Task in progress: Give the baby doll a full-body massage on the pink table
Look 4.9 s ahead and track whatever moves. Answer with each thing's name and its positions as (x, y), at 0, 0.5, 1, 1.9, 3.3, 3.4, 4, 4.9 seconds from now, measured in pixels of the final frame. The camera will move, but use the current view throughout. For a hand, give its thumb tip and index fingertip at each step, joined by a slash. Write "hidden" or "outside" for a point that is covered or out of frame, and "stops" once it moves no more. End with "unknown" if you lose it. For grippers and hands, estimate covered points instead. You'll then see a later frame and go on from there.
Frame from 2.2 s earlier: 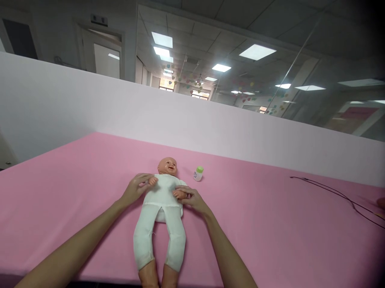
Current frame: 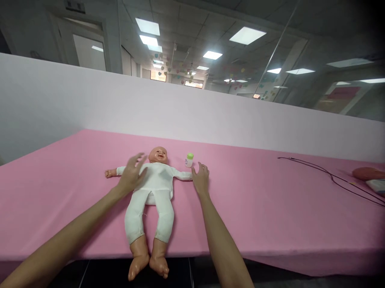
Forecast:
left hand: (146, 167)/(147, 155) (188, 148)/(194, 155) (181, 160)/(190, 160) (144, 174)/(144, 168) (122, 176)/(115, 178) (121, 174)/(118, 173) (132, 161)/(130, 163) (134, 176)/(134, 174)
right hand: (193, 167)/(197, 162) (188, 161)/(187, 154) (171, 157)/(172, 149) (172, 174)/(172, 172) (192, 173)/(198, 177) (190, 171)/(197, 171) (178, 170)/(183, 166) (174, 179)/(176, 177)

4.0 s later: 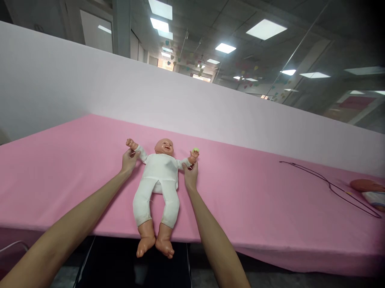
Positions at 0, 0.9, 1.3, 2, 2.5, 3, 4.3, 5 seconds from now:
left hand: (141, 151)/(138, 151) (142, 165)/(141, 163) (142, 151)/(137, 146) (142, 164)/(142, 162) (145, 152)/(144, 157) (142, 168)/(139, 165) (144, 160)/(144, 158) (140, 170)/(138, 167)
right hand: (184, 163)/(189, 160) (180, 171)/(181, 170) (178, 165)/(179, 162) (181, 172)/(182, 170) (179, 161)/(179, 163) (179, 173)/(181, 171) (178, 168)/(179, 164) (179, 172)/(178, 169)

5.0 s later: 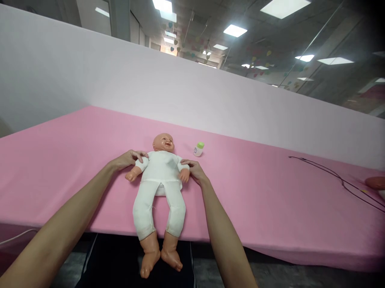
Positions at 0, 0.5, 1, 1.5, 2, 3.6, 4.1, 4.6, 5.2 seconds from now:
baby doll in white outfit: (161, 179) (158, 178) (155, 174) stops
left hand: (142, 166)/(140, 163) (138, 143)/(133, 144) (128, 146)/(121, 142) (124, 146)/(114, 142) (128, 145)/(122, 138) (184, 141)/(195, 145) (150, 138)/(174, 138) (164, 153)/(165, 147) (159, 171)/(157, 159)
right hand: (182, 168)/(182, 164) (190, 157)/(192, 156) (198, 155)/(199, 156) (198, 161)/(203, 159) (200, 160)/(202, 156) (169, 146)/(171, 131) (140, 163)/(156, 138) (159, 160)/(160, 148) (161, 169)/(164, 159)

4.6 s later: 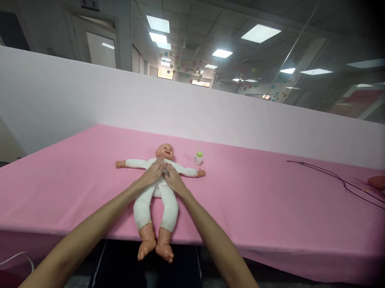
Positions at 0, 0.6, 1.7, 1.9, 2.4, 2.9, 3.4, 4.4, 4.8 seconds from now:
left hand: (166, 163)/(166, 157) (163, 179)/(160, 169) (140, 253)/(147, 238) (129, 222)/(134, 213) (145, 184)/(149, 179) (131, 206)/(136, 198) (142, 207)/(146, 201) (143, 213)/(146, 209) (144, 195)/(147, 189)
right hand: (162, 169)/(163, 159) (164, 178)/(167, 169) (201, 168)/(203, 173) (201, 161)/(201, 165) (175, 158)/(178, 162) (195, 155)/(196, 160) (191, 155)/(192, 161) (198, 159)/(200, 166) (189, 157)/(189, 161)

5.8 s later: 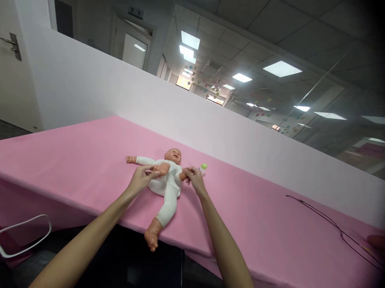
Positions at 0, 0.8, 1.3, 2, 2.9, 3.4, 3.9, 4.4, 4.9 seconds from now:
left hand: (162, 172)/(163, 173) (158, 185)/(160, 182) (146, 210)/(148, 205) (163, 174)/(164, 173) (131, 205)/(135, 202) unknown
right hand: (183, 169)/(184, 173) (196, 167)/(197, 173) (203, 172)/(205, 179) (181, 171)/(183, 175) (188, 219)/(184, 208) (170, 248)/(173, 223) (192, 231)/(191, 216) (178, 174)/(174, 170) (171, 232)/(171, 215)

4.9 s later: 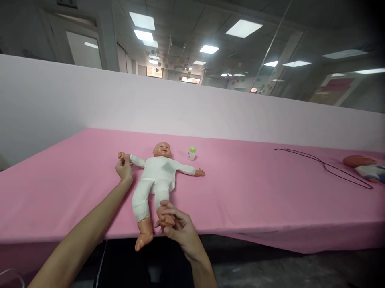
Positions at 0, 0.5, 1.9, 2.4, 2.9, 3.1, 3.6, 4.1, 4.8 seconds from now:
left hand: (128, 154)/(131, 159) (149, 159)/(147, 163) (150, 162)/(148, 163) (130, 154)/(132, 158) (147, 159)/(145, 162) (130, 153)/(133, 158) (152, 166)/(152, 164) (137, 154)/(138, 158) unknown
right hand: (164, 228)/(163, 211) (160, 177)/(159, 170) (160, 178)/(160, 175) (168, 240)/(168, 222) (171, 181)/(170, 175) (166, 240)/(164, 220) (170, 174)/(168, 170) (167, 201)/(165, 192) (194, 258)/(177, 236)

